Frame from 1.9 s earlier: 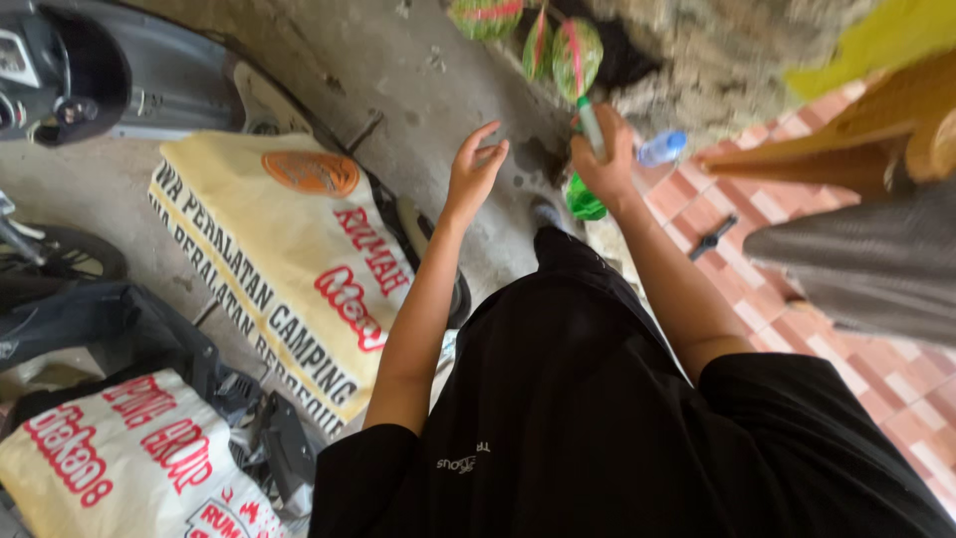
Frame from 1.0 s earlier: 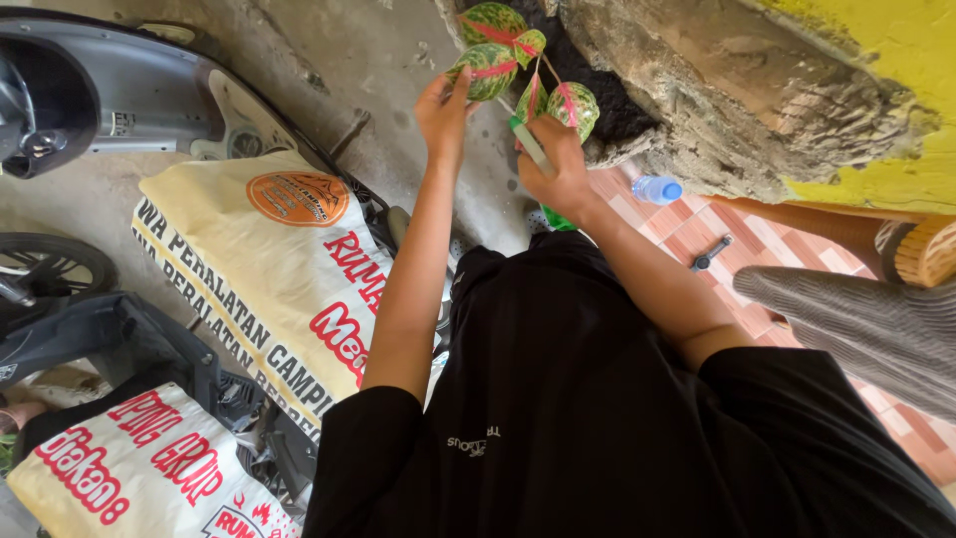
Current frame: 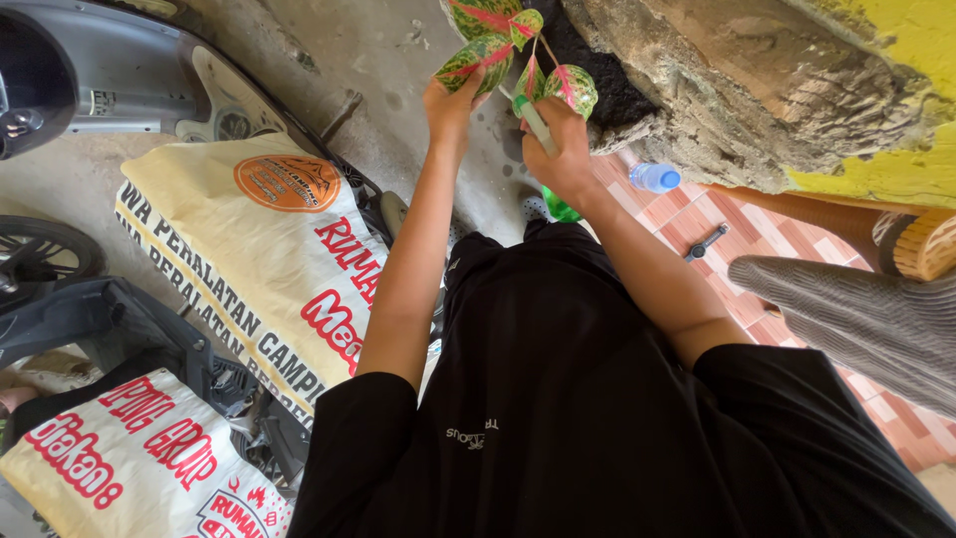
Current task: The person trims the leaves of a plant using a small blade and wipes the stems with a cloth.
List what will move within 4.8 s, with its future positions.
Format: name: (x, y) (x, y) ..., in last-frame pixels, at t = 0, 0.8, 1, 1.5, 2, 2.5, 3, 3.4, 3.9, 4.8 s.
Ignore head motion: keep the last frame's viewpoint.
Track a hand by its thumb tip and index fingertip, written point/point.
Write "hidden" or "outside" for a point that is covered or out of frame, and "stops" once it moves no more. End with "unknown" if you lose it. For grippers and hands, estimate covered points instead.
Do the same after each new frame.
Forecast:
green spray bottle: (551, 164) (605, 194) (614, 196) (612, 207) (596, 201) (601, 194) (613, 217) (633, 232) (629, 235) (602, 207)
plant with red-veined green leaves: (517, 52) (526, 61) (533, 70) (528, 72) (519, 77) (518, 76) (510, 90) (500, 94) (500, 95) (521, 82)
left hand: (479, 69)/(474, 61) (549, 107)/(512, 76) (572, 111)/(544, 83) (548, 106)/(550, 92) (530, 119)/(518, 89) (524, 110)/(519, 104) (520, 149)/(514, 134) (509, 141)/(514, 133) (499, 140)/(501, 135) (505, 134)/(499, 128)
right hand: (535, 134)/(528, 124) (592, 152)/(589, 144) (596, 175)/(597, 158) (599, 175)/(595, 164) (582, 180)/(578, 166) (586, 146)/(585, 140) (604, 189)/(601, 175) (632, 201)/(627, 192) (630, 210)/(625, 198) (592, 173)/(584, 166)

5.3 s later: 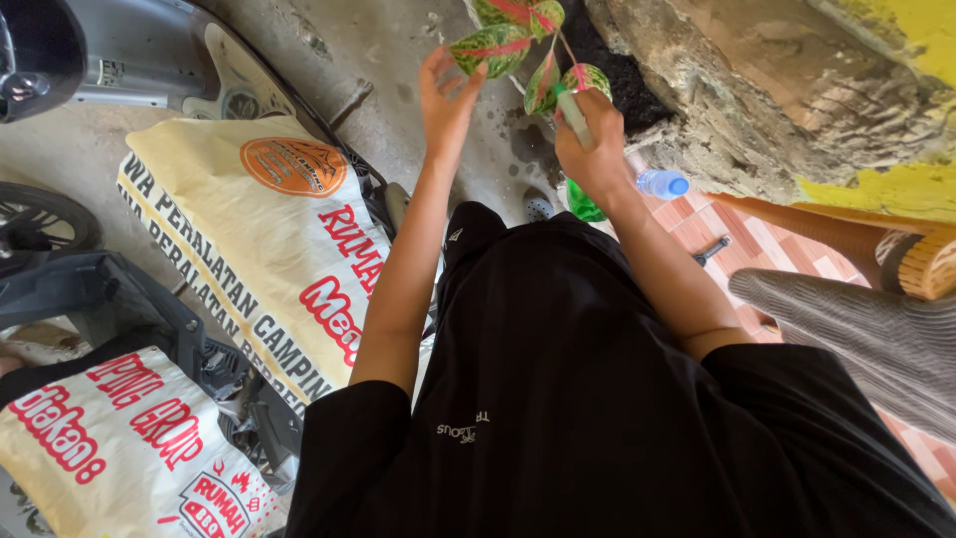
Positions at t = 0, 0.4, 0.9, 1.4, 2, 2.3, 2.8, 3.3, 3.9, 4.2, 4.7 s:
green spray bottle: (581, 158) (554, 143) (544, 161) (560, 172) (592, 178) (578, 160) (559, 150) (575, 151) stops
plant with red-veined green leaves: (530, 48) (528, 45) (531, 55) (544, 81) (545, 56) (548, 56) (543, 54) stops
left hand: (484, 72)/(444, 49) (454, 21)/(451, 15) (515, 35)/(523, 31) (548, 107)/(558, 44) (492, 91)/(481, 54) (494, 83)/(492, 62) (501, 82)/(494, 51) (496, 80)/(493, 42) (494, 83)/(489, 72) (514, 90)/(513, 77) (522, 88)/(520, 74)
right hand: (564, 117)/(562, 112) (544, 111)/(537, 94) (540, 125)/(536, 112) (559, 130)/(553, 122) (572, 144)/(566, 135) (543, 137)/(540, 124) (525, 141)/(517, 120) (528, 147)/(527, 113) (542, 143)/(532, 108) (540, 147)/(538, 113) (542, 137)/(539, 111)

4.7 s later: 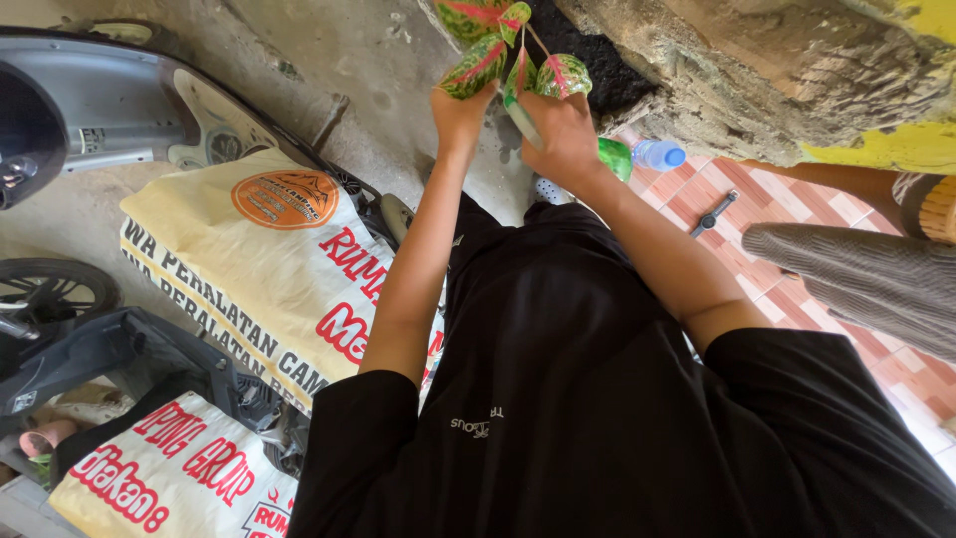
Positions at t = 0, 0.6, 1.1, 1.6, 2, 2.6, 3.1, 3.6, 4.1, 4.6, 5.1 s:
green spray bottle: (571, 140) (564, 131) (559, 128) (562, 130) (582, 135) (588, 141) (595, 141) (602, 163) (583, 158) (574, 153) (578, 146)
left hand: (496, 81)/(490, 66) (496, 82)/(492, 65) (477, 75)/(475, 59) (473, 72)/(480, 64) (479, 92)/(488, 89) (478, 98)/(481, 103) (464, 97)/(407, 92) (533, 97)/(521, 73) (494, 93)/(494, 83) (488, 87)/(491, 75) (481, 81)/(482, 72)
right hand: (529, 138)/(521, 111) (528, 120)/(514, 108) (517, 123)/(500, 107) (519, 121)/(509, 109) (538, 121)/(527, 114) (551, 108)/(536, 104) (582, 108)/(564, 97) (575, 133)/(566, 121) (549, 145)/(543, 133) (538, 137)/(534, 126) (547, 121)/(538, 116)

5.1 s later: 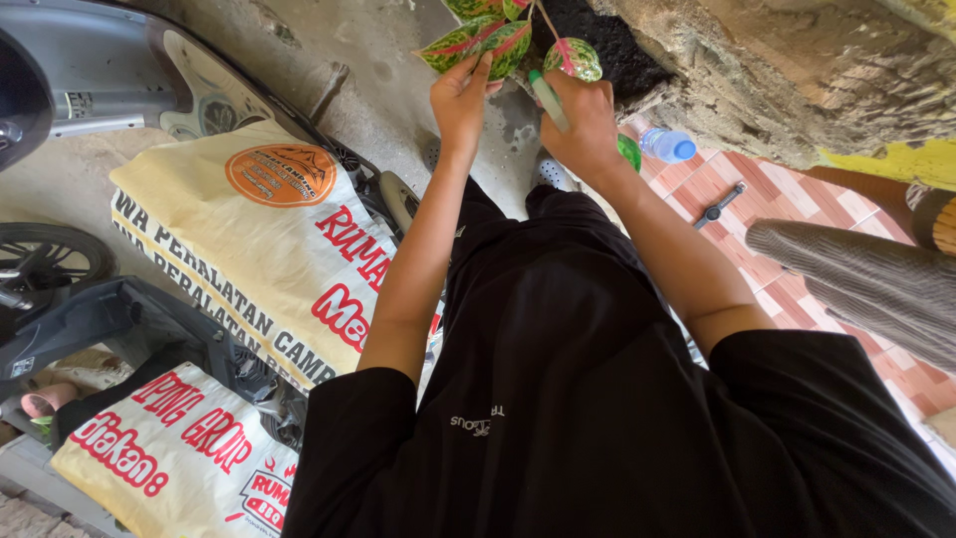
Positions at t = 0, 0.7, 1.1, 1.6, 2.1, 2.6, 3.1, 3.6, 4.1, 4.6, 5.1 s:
green spray bottle: (586, 134) (599, 140) (632, 163) (634, 169) (631, 168) (629, 166) (611, 141) (609, 134) (609, 124) stops
plant with red-veined green leaves: (505, 33) (512, 40) (517, 47) (520, 44) (520, 43) (518, 35) (505, 14) (501, 1) outside outside outside
left hand: (487, 59)/(488, 49) (508, 92)/(483, 81) (557, 108)/(526, 95) (553, 85)/(558, 78) (552, 80)/(557, 74) (539, 60)/(540, 69) (516, 21)/(530, 38) (513, 1)/(518, 24) outside outside outside
right hand: (554, 107)/(545, 100) (583, 105)/(571, 94) (620, 138)/(605, 122) (612, 149)/(604, 132) (604, 147)/(599, 123) (604, 148)/(599, 121) (578, 124)/(572, 95) (573, 116)/(572, 88) (572, 99)/(576, 73) (575, 100)/(577, 77) (578, 93)/(580, 64)

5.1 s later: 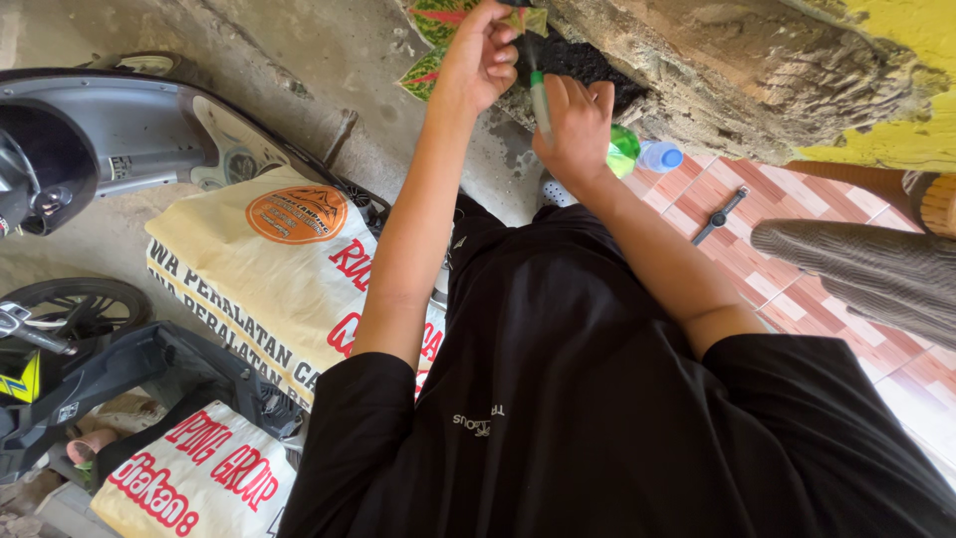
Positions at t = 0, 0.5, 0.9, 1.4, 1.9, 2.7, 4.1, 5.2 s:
green spray bottle: (583, 131) (587, 145) (605, 185) (609, 217) (604, 217) (599, 209) (591, 182) (627, 197)
plant with red-veined green leaves: (469, 30) (480, 44) (492, 79) (494, 97) (492, 105) (491, 109) (490, 104) (508, 105)
left hand: (505, 8)/(509, 19) (510, 54)/(510, 54) (520, 129)/(510, 122) (525, 159)/(510, 138) (522, 154)/(501, 136) (519, 145)/(504, 131) (518, 144)/(505, 129) (532, 180)/(508, 150)
right hand: (549, 112)/(545, 85) (551, 123)/(547, 98) (573, 168)/(562, 156) (574, 205)/(563, 196) (567, 203)/(561, 195) (561, 184)/(557, 182) (569, 151)/(556, 147) (615, 155)/(608, 150)

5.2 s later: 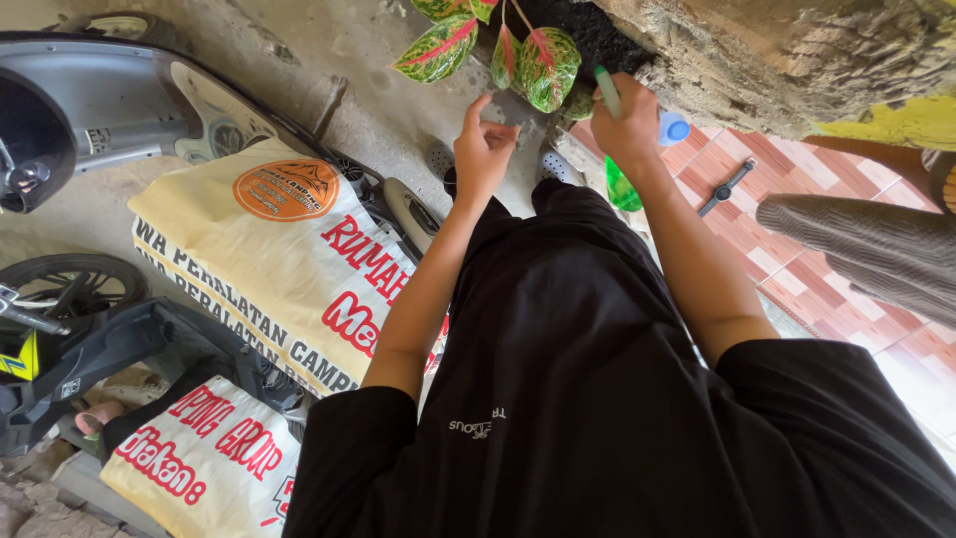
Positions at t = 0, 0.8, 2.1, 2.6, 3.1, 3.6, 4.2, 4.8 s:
green spray bottle: (618, 146) (640, 155) (614, 156) (583, 161) (577, 159) (577, 160) (578, 150) (581, 140)
left hand: (517, 129)/(491, 96) (548, 115)/(546, 108) (521, 94)/(506, 71) (517, 90)/(487, 56) (519, 86)/(502, 61) (507, 97)/(493, 68) stops
right hand: (606, 100)/(599, 94) (637, 113)/(630, 107) (602, 120)/(589, 111) (550, 129)/(543, 119) (548, 131)/(539, 122) (543, 134)/(534, 125) (537, 144)/(528, 125) (541, 124)/(526, 114)

